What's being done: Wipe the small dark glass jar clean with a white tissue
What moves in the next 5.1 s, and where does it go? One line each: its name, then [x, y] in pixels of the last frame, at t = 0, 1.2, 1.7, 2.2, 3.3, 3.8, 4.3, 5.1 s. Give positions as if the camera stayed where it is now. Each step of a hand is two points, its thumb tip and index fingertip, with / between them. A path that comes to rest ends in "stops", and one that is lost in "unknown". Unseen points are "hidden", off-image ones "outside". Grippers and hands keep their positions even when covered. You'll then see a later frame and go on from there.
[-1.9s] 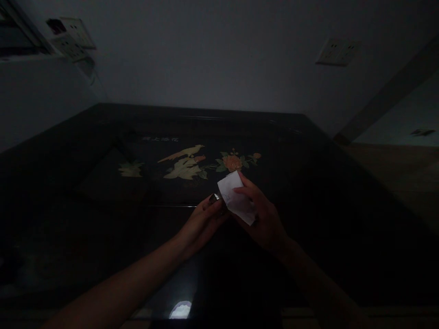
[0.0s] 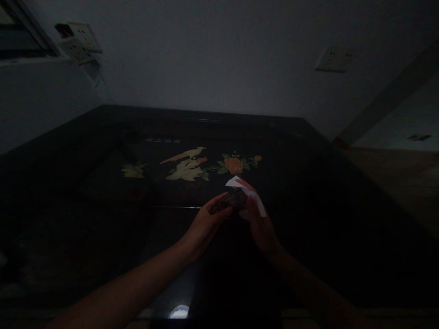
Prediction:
white tissue: [248, 194] [249, 198] [237, 193] hidden [237, 192] [248, 195] [239, 192] [250, 197]
right hand: [248, 198]/[236, 185] [252, 192]/[237, 188] [241, 206]/[231, 188] unknown

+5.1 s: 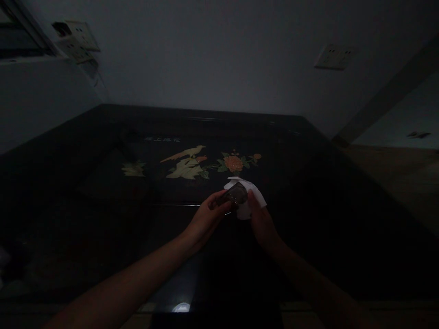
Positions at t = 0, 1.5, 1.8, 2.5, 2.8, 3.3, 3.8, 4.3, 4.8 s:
small dark glass jar: [232, 196] [230, 201] [233, 197] [233, 200] [234, 197] [220, 205] [233, 196] [235, 196] [232, 192]
white tissue: [249, 194] [243, 193] [244, 193] [247, 194] [248, 195] [231, 195] [249, 192] [251, 196] [252, 196]
left hand: [232, 202]/[230, 192] [232, 204]/[230, 194] [232, 203]/[230, 193] [233, 205]/[230, 192] [233, 204]/[230, 192] [234, 206]/[231, 194] [230, 202]/[225, 190] [230, 199]/[224, 192] [220, 192]/[216, 189]

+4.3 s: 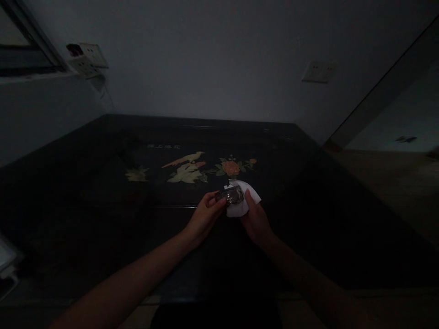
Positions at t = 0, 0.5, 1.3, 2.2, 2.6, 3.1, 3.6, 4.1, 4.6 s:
small dark glass jar: [231, 196] [228, 193] [223, 195] [230, 198] [227, 198] [225, 192] [221, 199] [229, 197] [216, 203]
white tissue: [245, 196] [245, 195] [244, 195] [240, 190] [232, 190] [242, 192] [230, 190] [244, 193] [226, 194]
left hand: [226, 198]/[221, 193] [217, 192]/[214, 191] [220, 194]/[224, 191] [222, 198]/[230, 196] [227, 201]/[233, 199] [222, 195]/[225, 190] [228, 202]/[228, 193] [228, 201]/[229, 193] [226, 200]/[227, 196]
right hand: [245, 188]/[238, 187] [247, 191]/[238, 185] [247, 192]/[234, 186] [243, 194]/[235, 179] [238, 199]/[227, 183] [244, 189]/[233, 178] [232, 204]/[223, 186] [247, 188]/[233, 184] [229, 208]/[219, 190]

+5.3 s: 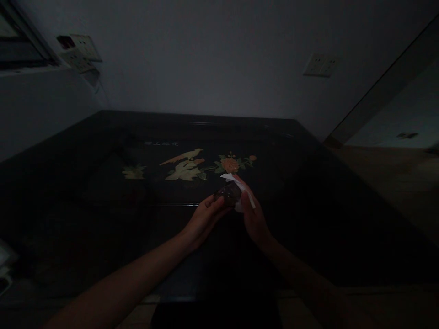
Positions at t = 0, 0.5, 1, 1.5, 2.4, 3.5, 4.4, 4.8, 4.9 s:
small dark glass jar: [227, 195] [220, 196] [229, 195] [211, 202] [229, 193] [229, 192] [217, 198] [229, 191] [229, 191]
white tissue: [239, 187] [228, 189] [244, 192] [226, 194] hidden [243, 193] [229, 193] [243, 193] [243, 193]
right hand: [244, 191]/[232, 180] [234, 200]/[223, 184] [249, 184]/[237, 182] [227, 209]/[216, 190] unknown

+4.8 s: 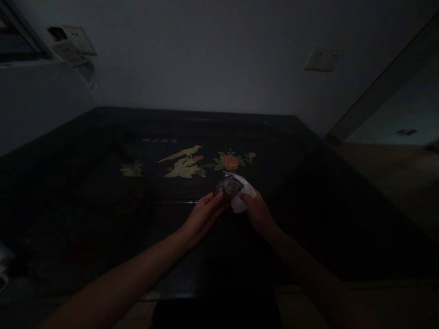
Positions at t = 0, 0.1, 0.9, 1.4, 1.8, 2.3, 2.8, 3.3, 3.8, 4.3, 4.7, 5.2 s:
small dark glass jar: [228, 188] [229, 188] [226, 192] [225, 191] [214, 198] [229, 189] [212, 198] [229, 191] [213, 198] [229, 190] stops
white tissue: [243, 190] [243, 190] [234, 184] [233, 183] [228, 191] [240, 190] [226, 192] [239, 188] [227, 192] [240, 185] [242, 190] [242, 186]
right hand: [240, 192]/[232, 177] [239, 192]/[233, 176] [238, 194]/[229, 174] [237, 195]/[229, 174] [232, 202]/[218, 185] [239, 193]/[233, 175] [230, 206]/[216, 187] [239, 190]/[232, 175] [230, 206]/[216, 188] [239, 192]/[230, 176] [239, 194]/[235, 176] [241, 190]/[240, 173]

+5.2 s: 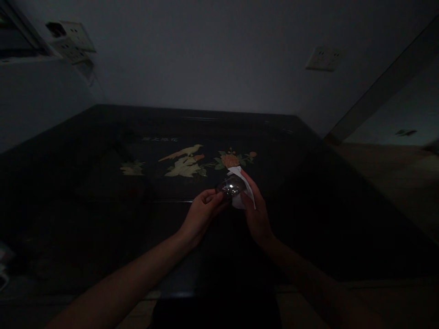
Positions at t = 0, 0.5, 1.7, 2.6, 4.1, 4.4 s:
small dark glass jar: [230, 187] [226, 188] [230, 191] [218, 195] [225, 192] [230, 189]
white tissue: [243, 186] [236, 184] [242, 181] [230, 188] [233, 184] [244, 185]
left hand: [224, 193]/[222, 192] [223, 191]/[229, 190] stops
right hand: [242, 190]/[241, 172] [240, 193]/[235, 173] [248, 184]/[239, 170] [237, 200]/[227, 178] [240, 191]/[230, 175] [247, 181]/[235, 177]

